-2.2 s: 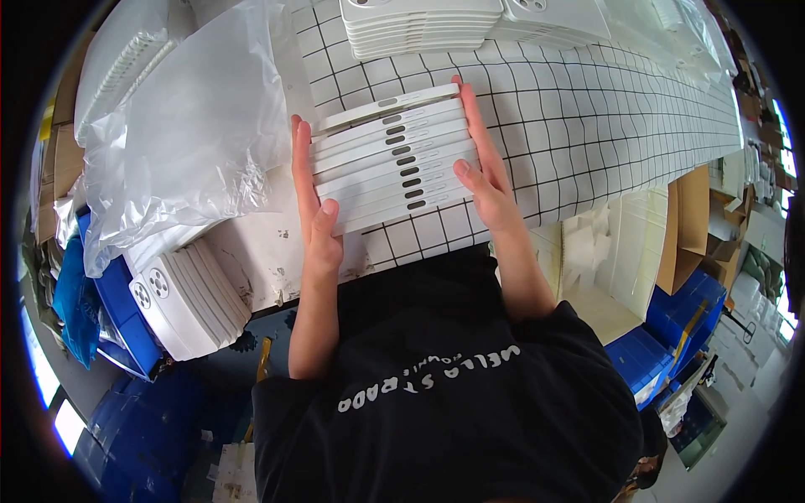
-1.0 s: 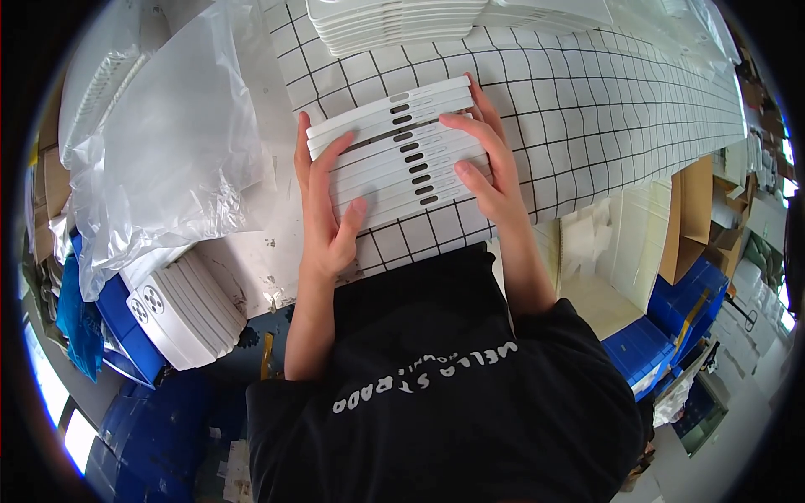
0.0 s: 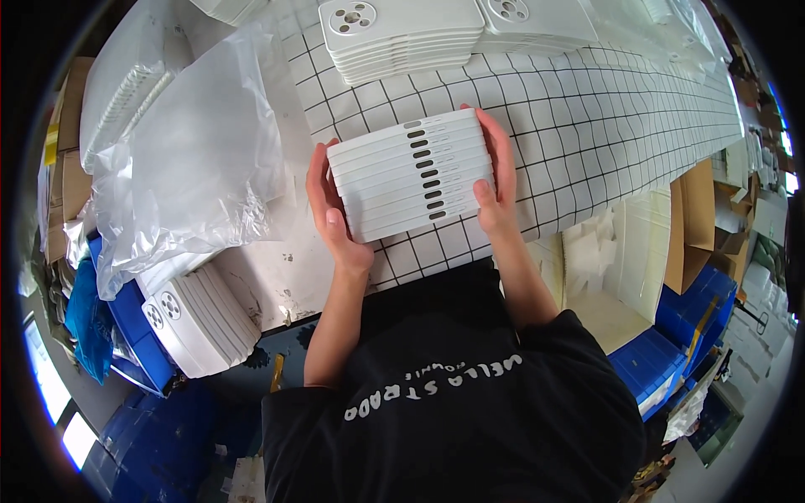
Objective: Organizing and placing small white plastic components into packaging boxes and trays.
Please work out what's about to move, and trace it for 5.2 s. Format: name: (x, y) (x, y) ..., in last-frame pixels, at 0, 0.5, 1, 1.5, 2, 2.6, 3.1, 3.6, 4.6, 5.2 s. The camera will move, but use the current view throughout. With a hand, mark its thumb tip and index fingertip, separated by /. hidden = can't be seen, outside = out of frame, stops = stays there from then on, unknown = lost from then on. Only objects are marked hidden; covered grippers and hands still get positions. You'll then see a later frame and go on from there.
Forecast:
stack of white phone cases: (410, 174) (416, 182) (411, 183) (411, 178) (411, 177) (413, 159) (404, 83) (417, 76) stops
left hand: (336, 204)/(315, 143) (316, 210)/(308, 138) (356, 222)/(318, 138) (384, 229)/(325, 153) (387, 230)/(329, 154) (388, 206)/(334, 141) (365, 76)/(352, 97) (382, 70)/(358, 93) (240, 396)/(251, 367) (231, 343)/(250, 317)
right hand: (461, 188)/(477, 109) (446, 246)/(498, 122) (437, 236)/(478, 117) (438, 225)/(476, 118) (440, 221)/(479, 111) (446, 196)/(475, 114) (454, 65)/(451, 75) (471, 59)/(467, 63) (257, 304)/(232, 262) (202, 300)/(180, 256)

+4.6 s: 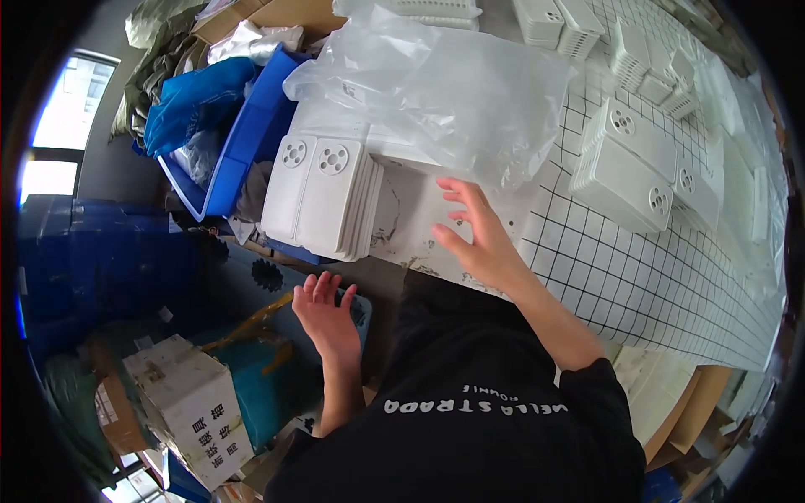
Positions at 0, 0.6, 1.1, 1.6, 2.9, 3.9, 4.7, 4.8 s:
stack of white phone cases with spacers: (340, 199) (342, 202) (403, 253) (514, 248) (512, 232) stops
white phone case: hidden hidden hidden hidden (516, 227) (614, 323) (607, 294) (607, 294)
left hand: (292, 286)/(319, 274) (333, 239)/(352, 238) (391, 301)/(358, 257) (479, 281)/(456, 184) (511, 265)/(544, 222) (594, 357)/(633, 337) (505, 262)/(528, 231) (504, 261)/(530, 229)
right hand: (436, 228)/(438, 184) (351, 185)/(359, 139) (429, 262)/(420, 185) (527, 295)/(571, 211) (575, 249)/(583, 227) (631, 330)/(638, 299) (656, 369)/(667, 370) (657, 354)/(670, 353)

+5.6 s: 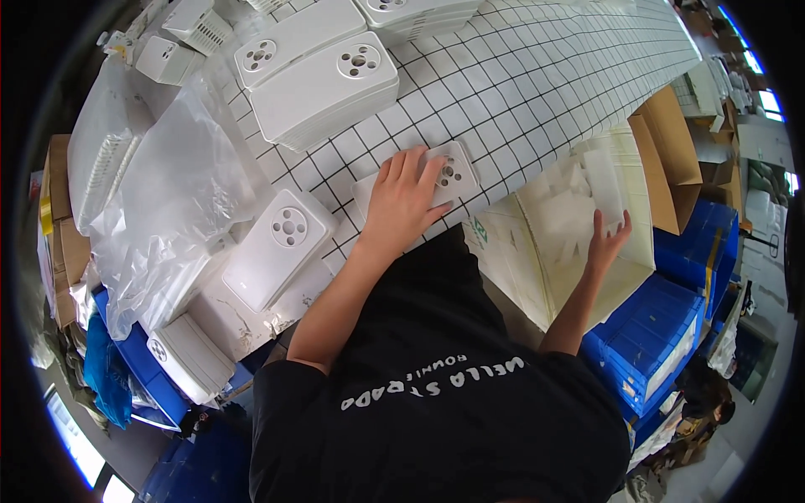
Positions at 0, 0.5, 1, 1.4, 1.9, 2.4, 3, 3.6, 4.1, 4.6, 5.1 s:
white phone case: (274, 249) (274, 249) (275, 245) (330, 241) (416, 186) (400, 198) (547, 172) (502, 184) (420, 185) (418, 189) (412, 194)
thin white foam sheet: hidden hidden hidden hidden hidden hidden (426, 209) (412, 187) hidden hidden hidden
left hand: (446, 205)/(443, 162) (451, 204)/(451, 158) (307, 264)/(283, 234) (350, 268)/(332, 227) (445, 211)/(445, 159) (399, 236)/(399, 174) (419, 242)/(423, 181) (474, 274)/(486, 235) (402, 226)/(404, 168) (403, 221)/(413, 160) (337, 262)/(313, 220)
right hand: (602, 212)/(623, 210) (590, 194)/(618, 190) (480, 162)/(499, 131) (407, 224)/(401, 176) (525, 184)/(524, 161) (464, 178)/(467, 155) (601, 190)/(599, 174) (558, 197)/(564, 164) (470, 193)/(451, 140) (473, 194)/(438, 156) (480, 174)/(476, 109)

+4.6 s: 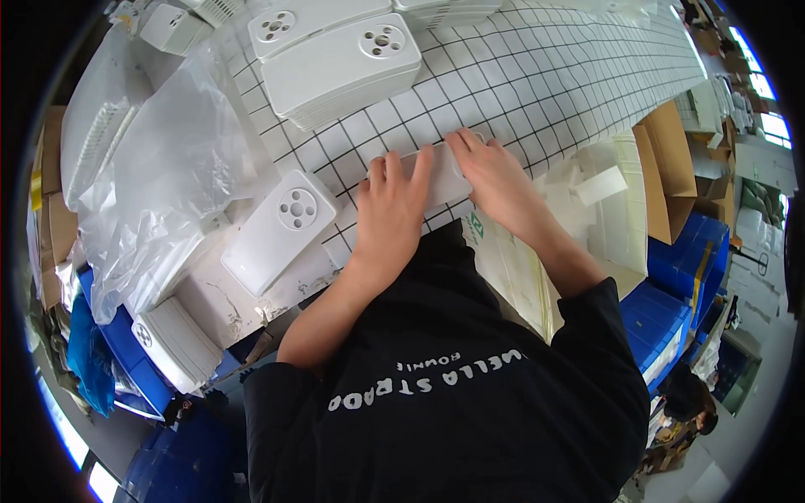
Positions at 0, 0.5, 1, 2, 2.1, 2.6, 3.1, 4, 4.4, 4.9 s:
white phone case: (279, 231) (279, 231) (377, 235) (433, 177) (432, 176) (435, 178) (435, 178) hidden hidden hidden
white phone case: hidden hidden (278, 230) (278, 230) (278, 230) (281, 224) (431, 212) (431, 178) stops
left hand: (407, 210)/(424, 148) (340, 248)/(320, 202) (392, 282)/(384, 230) (459, 204)/(468, 153) (457, 203)/(467, 154) (316, 241)/(294, 209) (437, 249)/(437, 207) (463, 202)/(477, 153) (463, 201)/(475, 148) (353, 208)/(338, 152)
right hand: (480, 188)/(448, 146) (492, 169)/(496, 103) (420, 262)/(397, 191) (602, 211)/(609, 208) (598, 206)/(605, 202) (574, 167)/(584, 156) (469, 253)/(449, 155) (485, 197)/(492, 165) (493, 191)/(496, 172) (494, 190)/(496, 173)

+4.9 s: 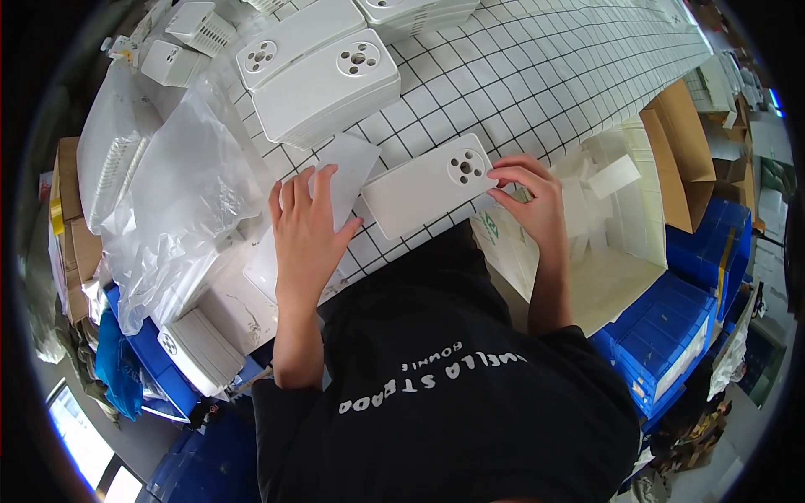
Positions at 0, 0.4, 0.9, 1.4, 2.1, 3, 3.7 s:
white phone case: (269, 262) (269, 262) (290, 237) (312, 243) (479, 162) (419, 177) hidden
thin white foam sheet: (337, 182) (482, 227) hidden hidden hidden hidden hidden
thin white foam sheet: hidden hidden hidden hidden (381, 178) (523, 239) (424, 178)
left hand: (355, 219)/(334, 168) (453, 277)/(473, 222) (318, 260)/(302, 229) (334, 265)/(317, 230) (384, 228)/(355, 161) (506, 311)/(505, 247) (314, 258)/(294, 224)
right hand: (493, 192)/(493, 174) (509, 207)/(538, 174) (524, 220)/(542, 167) (423, 229)/(394, 183) (533, 161)/(536, 118) (535, 251)/(535, 206) (462, 199)/(431, 149)

